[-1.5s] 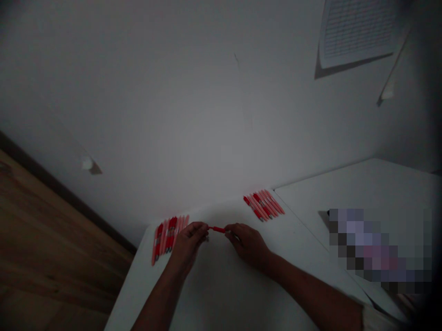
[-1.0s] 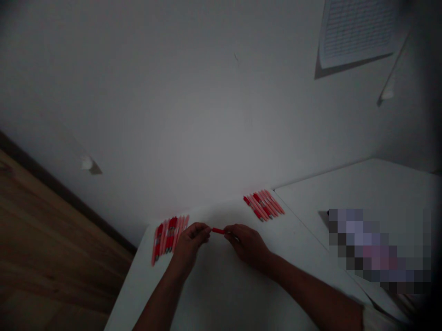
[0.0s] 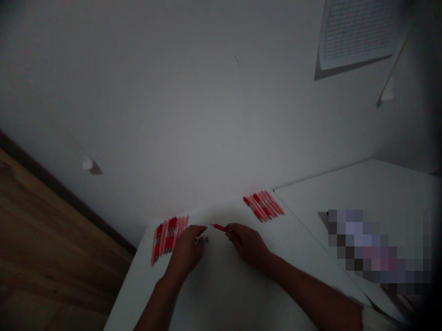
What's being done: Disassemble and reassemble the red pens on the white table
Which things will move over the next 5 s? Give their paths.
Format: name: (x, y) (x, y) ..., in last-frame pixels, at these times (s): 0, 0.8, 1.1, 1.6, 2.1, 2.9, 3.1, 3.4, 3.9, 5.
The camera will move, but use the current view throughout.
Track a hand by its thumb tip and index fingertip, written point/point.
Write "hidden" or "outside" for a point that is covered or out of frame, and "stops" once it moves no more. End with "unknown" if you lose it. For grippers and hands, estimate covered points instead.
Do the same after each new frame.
left hand: (201, 238)/(207, 228) (198, 243)/(203, 235) (201, 239)/(202, 232) (206, 226)/(205, 224) (207, 227)/(207, 224) (211, 230)/(210, 227) (210, 230)/(210, 227) (209, 229)/(209, 227) (209, 228)/(210, 227) (205, 227)/(205, 227)

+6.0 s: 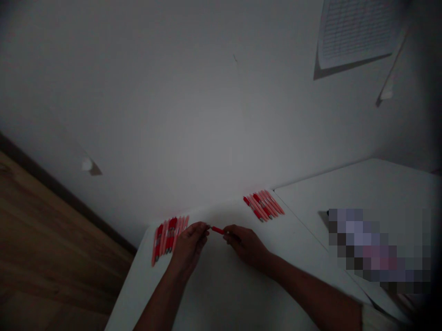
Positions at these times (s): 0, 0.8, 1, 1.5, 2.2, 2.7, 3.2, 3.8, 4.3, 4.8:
left hand: (205, 225)/(205, 226) (211, 229)/(212, 229) (212, 229)/(212, 229) (212, 229)/(213, 228) (213, 229)/(215, 226) stops
right hand: (227, 237)/(223, 235) (227, 238)/(223, 234) (227, 238)/(224, 235) (228, 238)/(226, 236) (228, 237)/(226, 240) (227, 238)/(226, 243) (227, 237)/(227, 243) (227, 237)/(227, 243) (226, 239)/(227, 242) (224, 240)/(226, 239)

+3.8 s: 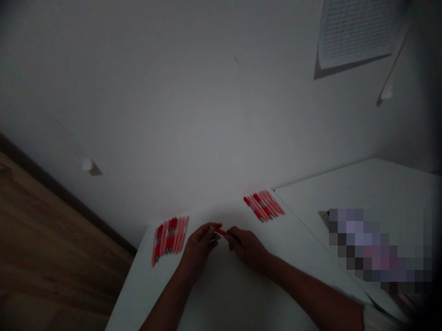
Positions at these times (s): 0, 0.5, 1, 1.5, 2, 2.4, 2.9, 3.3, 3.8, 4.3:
red retractable pen: (228, 236) (228, 236) (228, 237) (228, 236) (227, 239) (231, 225) (230, 229) (235, 222) (217, 236) (218, 239)
small metal pen tip cone: (213, 228) (213, 228) (214, 229) (214, 229) (213, 229) (218, 212) (223, 211) hidden hidden hidden
left hand: (215, 229)/(219, 225) (215, 229)/(218, 225) (215, 230)/(218, 226) (214, 229)/(217, 226) (213, 230)/(217, 227) (223, 236)/(223, 233) (235, 247)/(237, 242) (224, 236)/(227, 235) (207, 226)/(202, 222) (209, 228)/(204, 223)
right hand: (228, 238)/(228, 243) (226, 239)/(227, 242) (225, 241)/(226, 239) (224, 240)/(226, 241) (224, 236)/(223, 247) (228, 227)/(226, 229) (228, 232)/(224, 232) (235, 219)/(234, 221) (221, 244)/(225, 244) (221, 245)/(225, 248)

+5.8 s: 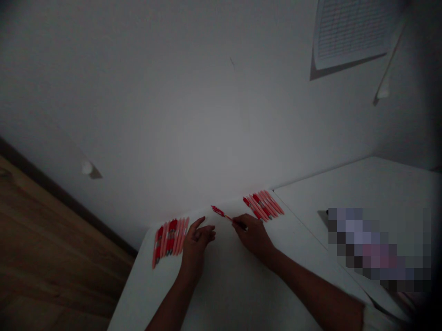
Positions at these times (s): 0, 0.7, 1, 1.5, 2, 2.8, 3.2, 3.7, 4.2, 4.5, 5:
red retractable pen: (229, 218) (247, 209) stops
small metal pen tip cone: (246, 228) hidden hidden hidden hidden (257, 222) stops
light red pen with refill: (186, 228) (186, 228) (186, 228) (186, 228) (187, 227) (211, 224) (224, 230) (226, 243) (227, 241) (227, 239) (228, 236)
left hand: (210, 228)/(205, 219) (215, 231)/(216, 227) (217, 233)/(219, 229) (206, 232)/(207, 228) (187, 236)/(184, 234) (208, 232)/(208, 223) (216, 236)/(215, 229) (208, 231)/(212, 226) (210, 231)/(214, 229) stops
right hand: (236, 224)/(234, 223) (253, 214)/(251, 213) (252, 213)/(250, 213) (254, 211)/(251, 211) (252, 211)/(250, 210) (228, 225)/(228, 222) (232, 220)/(235, 225) (225, 242)/(219, 247) (224, 239)/(221, 248) (225, 240)/(221, 244) (227, 238)/(225, 239)

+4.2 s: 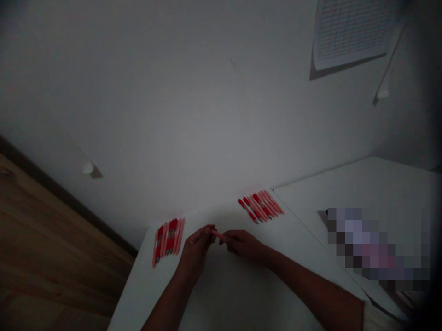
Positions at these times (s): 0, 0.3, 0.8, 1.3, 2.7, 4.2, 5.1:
left hand: (210, 230)/(213, 228) (211, 229)/(213, 227) (213, 231)/(215, 229) (218, 240)/(219, 242) (216, 239)/(217, 248) (217, 242)/(217, 238) (218, 240)/(219, 243)
right hand: (223, 239)/(221, 247) (224, 239)/(220, 244) (226, 238)/(225, 238) (230, 243)/(226, 241) (230, 245)/(228, 244) stops

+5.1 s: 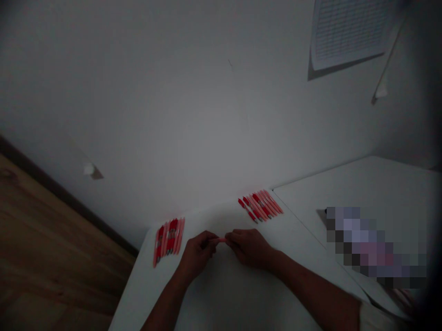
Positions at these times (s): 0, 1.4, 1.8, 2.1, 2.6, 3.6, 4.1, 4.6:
light red pen grip section: (220, 240) (219, 239) (219, 239) (218, 237) (215, 235) (207, 234) (205, 233) (202, 233)
left hand: (218, 239)/(220, 243) (215, 238)/(216, 241) (216, 235)/(216, 244) (214, 233)/(214, 242) (210, 231)/(211, 236) (201, 229)/(203, 236) (200, 229)/(202, 236) (196, 228)/(198, 235)

